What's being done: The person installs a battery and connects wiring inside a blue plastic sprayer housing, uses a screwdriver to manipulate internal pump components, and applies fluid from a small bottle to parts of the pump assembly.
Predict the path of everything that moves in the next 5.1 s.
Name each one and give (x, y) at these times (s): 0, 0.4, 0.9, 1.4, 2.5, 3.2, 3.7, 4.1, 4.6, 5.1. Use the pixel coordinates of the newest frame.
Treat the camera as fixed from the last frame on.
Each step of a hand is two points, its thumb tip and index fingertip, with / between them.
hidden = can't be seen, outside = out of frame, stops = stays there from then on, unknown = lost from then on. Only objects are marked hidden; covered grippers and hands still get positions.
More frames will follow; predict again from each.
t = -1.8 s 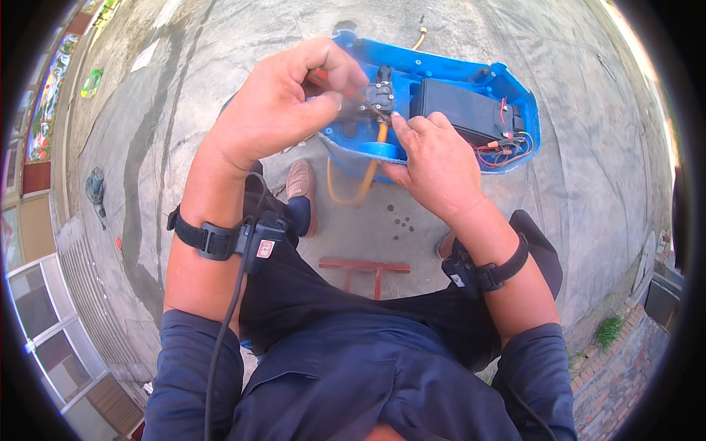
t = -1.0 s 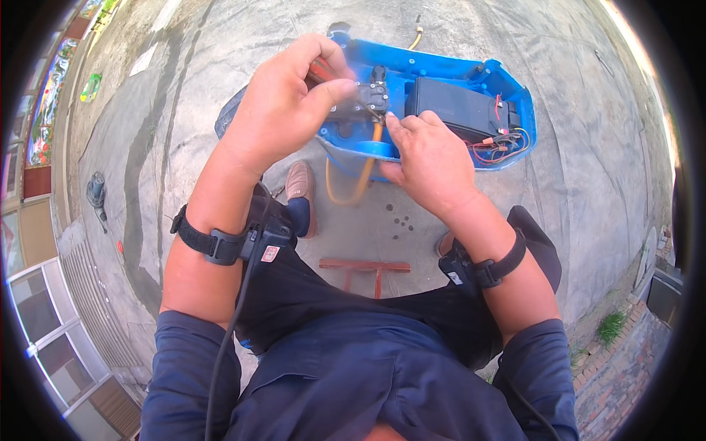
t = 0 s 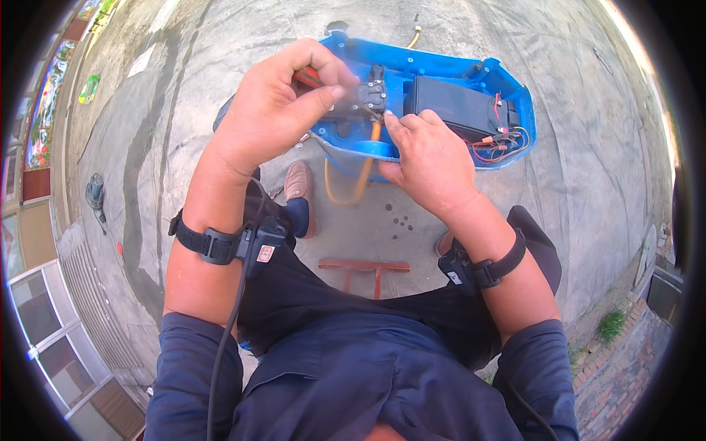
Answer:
red-handled screwdriver: (320, 85) (319, 85) (320, 84) (322, 84) (330, 86) (337, 87) (349, 67) (347, 60) (371, 95) (375, 100)
left hand: (336, 92)/(327, 87) (335, 92)/(326, 88) (334, 92)/(328, 88) (337, 92)/(327, 90) (345, 98)/(344, 91) (351, 96)/(353, 84) (391, 50)/(398, 45) (381, 51)/(396, 40) (378, 36)/(404, 29) (387, 25)/(410, 26)
right hand: (393, 160)/(392, 123) (392, 159)/(392, 122) (392, 160)/(390, 121) (393, 159)/(391, 120) (388, 165)/(390, 116) (388, 164)/(389, 117) (388, 161)/(391, 131) (388, 160)/(391, 125) (387, 146)/(403, 120) (386, 146)/(404, 116)

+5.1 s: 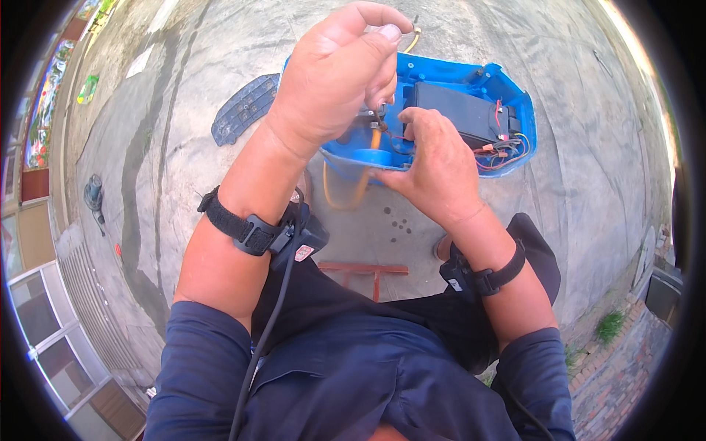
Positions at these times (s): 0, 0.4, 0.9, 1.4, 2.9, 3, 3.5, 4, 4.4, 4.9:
red-handled screwdriver: (376, 108) (384, 109) (355, 116) hidden hidden hidden hidden hidden hidden (357, 117)
left hand: (389, 31)/(412, 32) (382, 23)/(397, 21) (351, 104)/(341, 92) (332, 128)/(329, 120) (341, 121)/(339, 107) (345, 122)/(343, 108) (345, 120)/(336, 106) (344, 125)/(324, 112) (343, 124)/(330, 110) (346, 117)/(328, 107)
right hand: (385, 153)/(405, 123) (384, 162)/(404, 117) (380, 156)/(398, 119) (376, 165)/(385, 151) (380, 164)/(391, 149) (383, 164)/(392, 150) (382, 164)/(394, 152) (378, 163)/(393, 151) (379, 164)/(393, 151) (375, 164)/(401, 156)

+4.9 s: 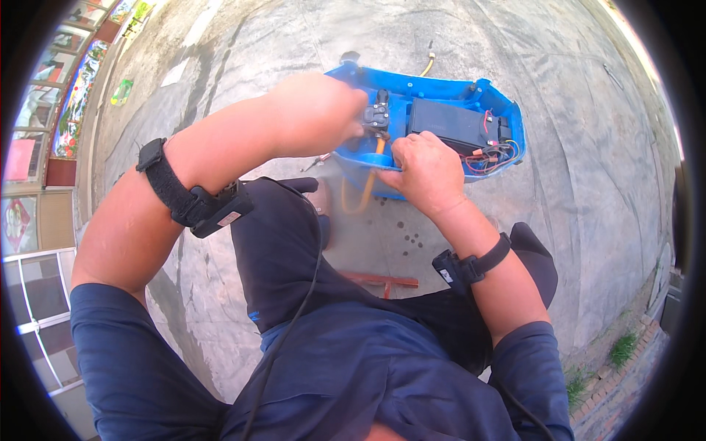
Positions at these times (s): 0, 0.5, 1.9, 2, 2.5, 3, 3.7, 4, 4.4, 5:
red-handled screwdriver: (362, 128) (360, 128) (342, 124) (339, 121) (343, 125) (344, 131) (345, 130) (342, 129) (346, 126) (339, 122)
left hand: (352, 127)/(339, 120) (350, 126)/(340, 118) (339, 122)/(338, 113) (341, 121)/(342, 113) (338, 125)/(335, 115) (337, 133)/(331, 122) (332, 136)/(332, 123) (336, 130)/(344, 113) (338, 123)/(341, 110) (337, 122)/(334, 111)

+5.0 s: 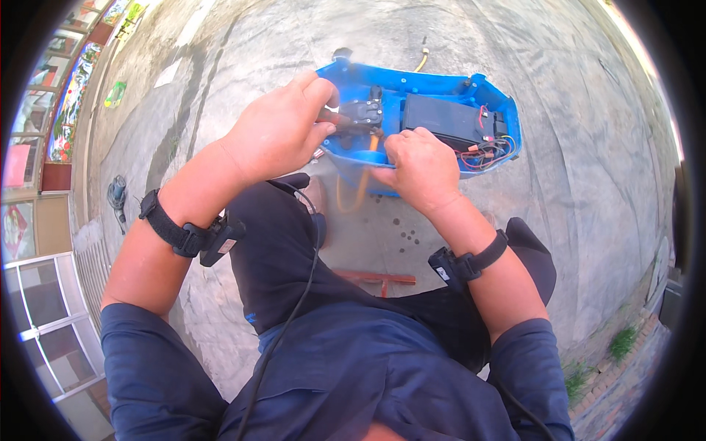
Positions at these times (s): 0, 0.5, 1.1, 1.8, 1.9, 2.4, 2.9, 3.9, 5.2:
left hand: (330, 119)/(327, 108) (327, 117)/(324, 106) (326, 117)/(328, 104) (321, 111)/(320, 104) (322, 118)/(324, 104) (323, 115)/(320, 101) (330, 120)/(332, 100) (337, 115)/(335, 97) (306, 128)/(315, 114)

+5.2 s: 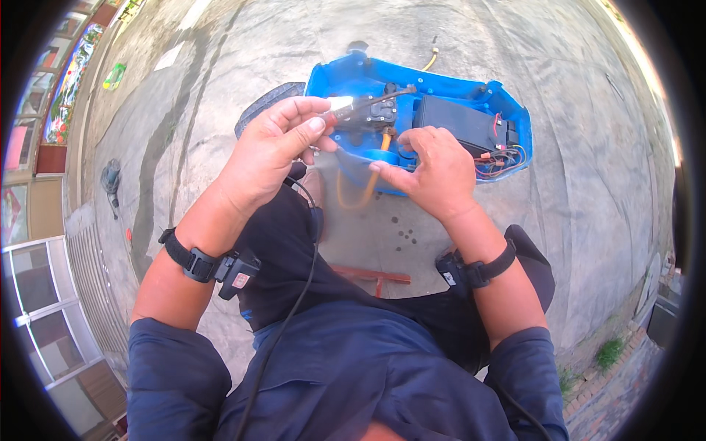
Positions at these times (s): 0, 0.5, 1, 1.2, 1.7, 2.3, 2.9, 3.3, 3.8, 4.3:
red-handled screwdriver: (344, 109) (72, 55) (185, 81) (275, 117) (438, 170) (435, 170) (437, 171) (436, 170) (434, 167) (437, 158)
black pump with white label: (364, 111) (364, 111) (364, 111) (364, 111) (364, 111) (364, 111) (364, 111) (364, 111) (361, 111) (350, 116)
left hand: (320, 120)/(329, 107) (62, 68)/(74, 53) unknown
right hand: (381, 164)/(403, 146) (396, 140)/(405, 139) (419, 125)/(410, 128) (440, 129)/(414, 133) (446, 120)/(425, 144) (442, 121)/(424, 147) (444, 120)/(427, 144) (443, 120)/(426, 144) (436, 124)/(416, 143) (434, 126)/(420, 146)

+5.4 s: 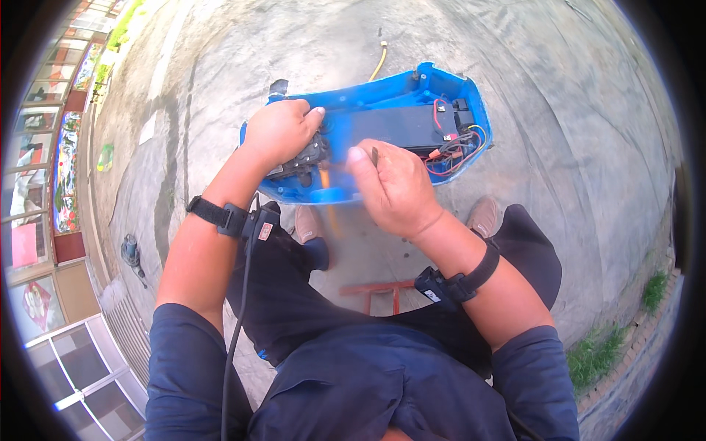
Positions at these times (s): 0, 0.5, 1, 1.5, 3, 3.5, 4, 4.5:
red-handled screwdriver: (375, 171) (377, 170) (378, 172) (378, 171) (399, 201) (395, 207) (399, 207) (387, 195)
left hand: (322, 111)/(304, 126) (321, 126)/(303, 129) (298, 178)/(302, 132) (298, 171)/(303, 134) (242, 236)/(242, 225) (285, 210)/(287, 200) (308, 199)/(316, 186) (315, 186)/(321, 185)
right hand: (352, 152)/(356, 169) (356, 151)/(358, 168) (356, 152)/(356, 165) (358, 149)/(359, 166) (402, 140)/(388, 176) (414, 147)/(407, 185) (417, 153)/(413, 191) (395, 160)/(395, 199)

